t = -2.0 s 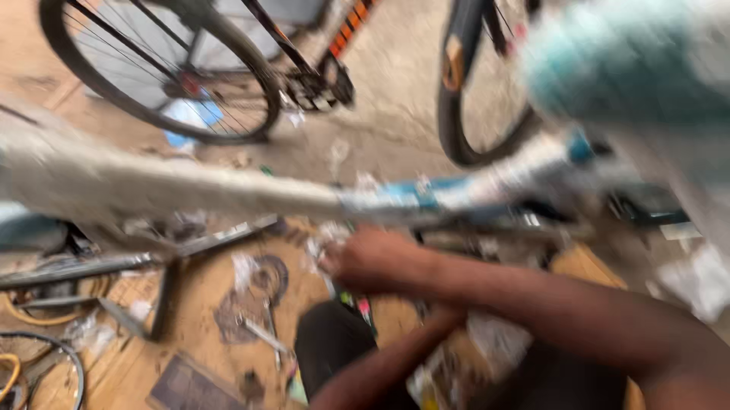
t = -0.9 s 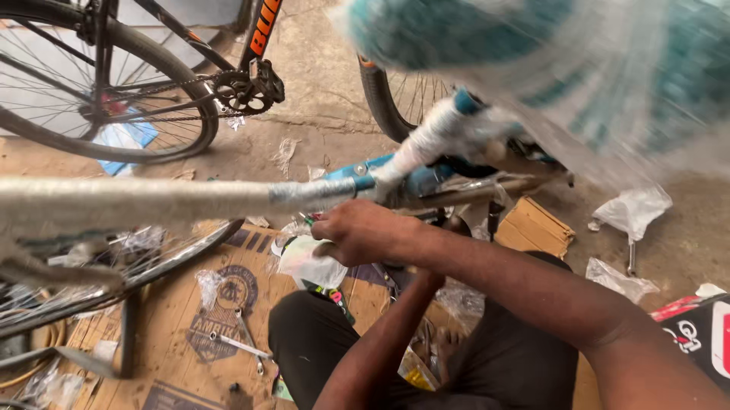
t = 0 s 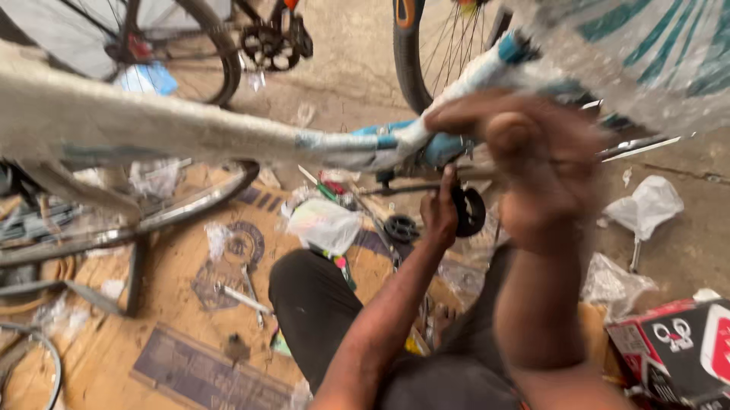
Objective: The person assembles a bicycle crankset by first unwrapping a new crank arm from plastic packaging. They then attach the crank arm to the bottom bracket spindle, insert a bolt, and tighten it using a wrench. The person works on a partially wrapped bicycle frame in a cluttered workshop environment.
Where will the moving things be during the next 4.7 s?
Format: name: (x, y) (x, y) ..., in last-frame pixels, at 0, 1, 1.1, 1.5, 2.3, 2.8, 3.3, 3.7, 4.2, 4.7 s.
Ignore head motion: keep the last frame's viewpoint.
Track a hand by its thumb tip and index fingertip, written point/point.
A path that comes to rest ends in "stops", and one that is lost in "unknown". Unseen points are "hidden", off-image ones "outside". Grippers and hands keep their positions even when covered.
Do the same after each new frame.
black crank arm with orange-reflector pedal: (454, 200) (441, 191) (445, 192) (457, 184) stops
small metal clamp with screw: hidden hidden hidden hidden hidden (441, 204) (478, 217) stops
left hand: (452, 188)/(450, 193) (435, 209)/(435, 206) (423, 206)/(430, 204) (291, 166)/(292, 162) (301, 182)/(300, 179) (437, 194)/(437, 201) (487, 222)/(463, 225) (478, 222)/(451, 224) (474, 225)/(448, 227) (474, 216)/(462, 216)
right hand: (376, 170)/(378, 180) (504, 204)/(502, 183) (465, 224)/(463, 209) (388, 263)/(388, 257) (339, 256)/(336, 252) (433, 209)/(431, 200) (498, 213)/(489, 215) (493, 213)/(480, 206) (492, 216)/(477, 210) (491, 213)/(482, 212)

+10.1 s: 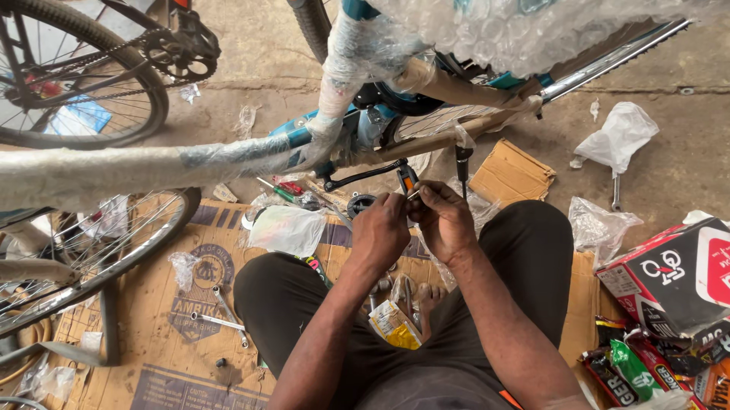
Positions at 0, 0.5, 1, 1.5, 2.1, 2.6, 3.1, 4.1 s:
black crank arm with orange-reflector pedal: (395, 171) (395, 171) (395, 171) (395, 171) (395, 171) (395, 171) (411, 195) (326, 215)
brown cardboard tube: (453, 87) (453, 87) (453, 87) (453, 87) (534, 161) (570, 194) (505, 151) (520, 187)
small metal clamp with screw: (413, 197) (421, 197) (433, 183) (449, 117) (414, 101) hidden hidden hidden
left hand: (406, 207)/(404, 208) (417, 204)/(413, 207) (428, 202)/(427, 189) (441, 123)/(431, 117) (403, 86)/(399, 111) (378, 90)/(399, 103) (421, 178)/(416, 176) (368, 220)/(362, 211)
right hand: (428, 189)/(421, 186) (432, 195)/(433, 183) (451, 175)/(444, 172) (460, 125)/(453, 119) (416, 106)/(427, 94) (559, 208)/(558, 209) (496, 159)/(498, 167) (421, 178)/(432, 180)

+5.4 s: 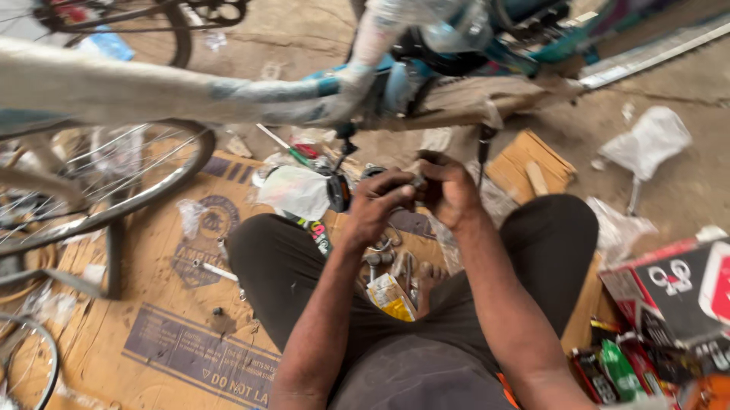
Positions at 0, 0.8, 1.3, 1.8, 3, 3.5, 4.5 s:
small metal clamp bracket: (417, 181) (423, 164) (483, 121) (463, 122) hidden hidden hidden
black ring lock: (443, 61) (443, 61) (443, 61) (448, 51) (489, 61) (477, 59) (469, 57)
left hand: (410, 190)/(415, 182) (398, 179)/(407, 161) (416, 125)/(412, 105) (422, 69)/(398, 61) (440, 50)/(440, 49) (466, 38)/(455, 27) (464, 48)/(446, 36)
right hand: (424, 161)/(418, 155) (408, 177)/(415, 155) (477, 123)/(476, 122) (477, 103)/(475, 100) (486, 90)/(485, 71) (474, 91)/(472, 76) (467, 77)/(457, 67)

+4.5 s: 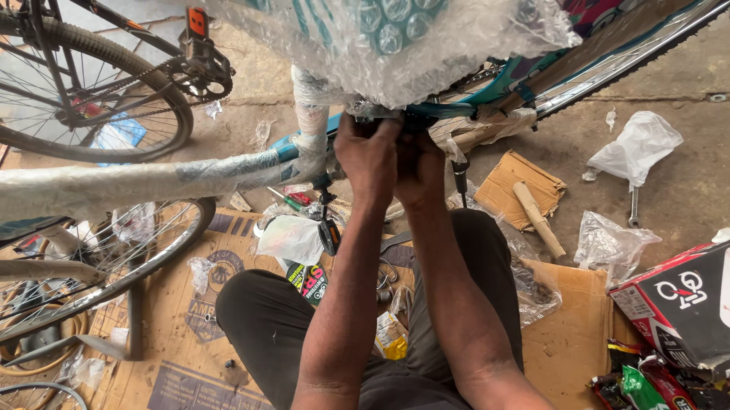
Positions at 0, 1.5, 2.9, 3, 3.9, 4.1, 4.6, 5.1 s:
black ring lock: (394, 128) (374, 133) (373, 128) (372, 128) (384, 133) (378, 132) stops
left hand: (394, 114)/(378, 105) (413, 132)/(400, 116) (409, 140)/(406, 118) (410, 140)/(406, 117) (430, 134)/(423, 127) (433, 127)/(411, 114) (429, 128)/(418, 122) (425, 125)/(416, 120)
right hand: (417, 127)/(404, 121) (434, 133)/(444, 126) (422, 120)/(435, 111) (424, 119)/(436, 112) (437, 133)/(436, 128) (450, 129)/(443, 123) (447, 117)/(444, 104) (439, 118)/(437, 110)

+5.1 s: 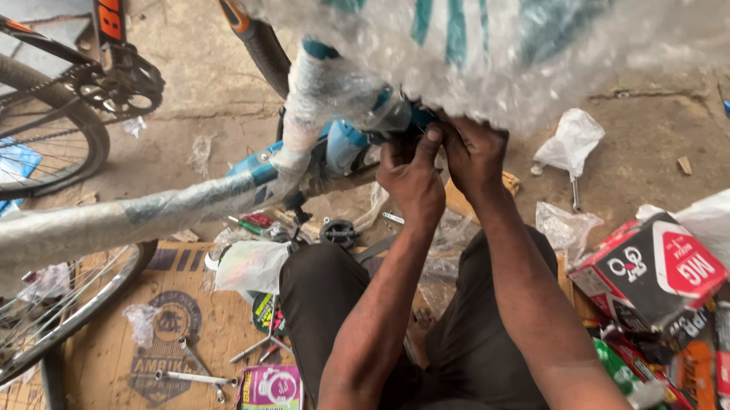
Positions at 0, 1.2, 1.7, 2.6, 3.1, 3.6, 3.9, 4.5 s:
small metal clamp bracket: (433, 123) hidden (448, 124) hidden hidden hidden hidden hidden
pink and green packaging card: (270, 388) (270, 388) (270, 388) (270, 388) (270, 388) (270, 388) (270, 388) (247, 374)
left hand: (433, 132)/(420, 127) (429, 132)/(427, 125) (433, 131)/(437, 127) (432, 144)/(439, 131) unknown
right hand: (441, 124)/(439, 116) (470, 123)/(475, 111) (452, 131)/(454, 133) (454, 119)/(455, 113) unknown

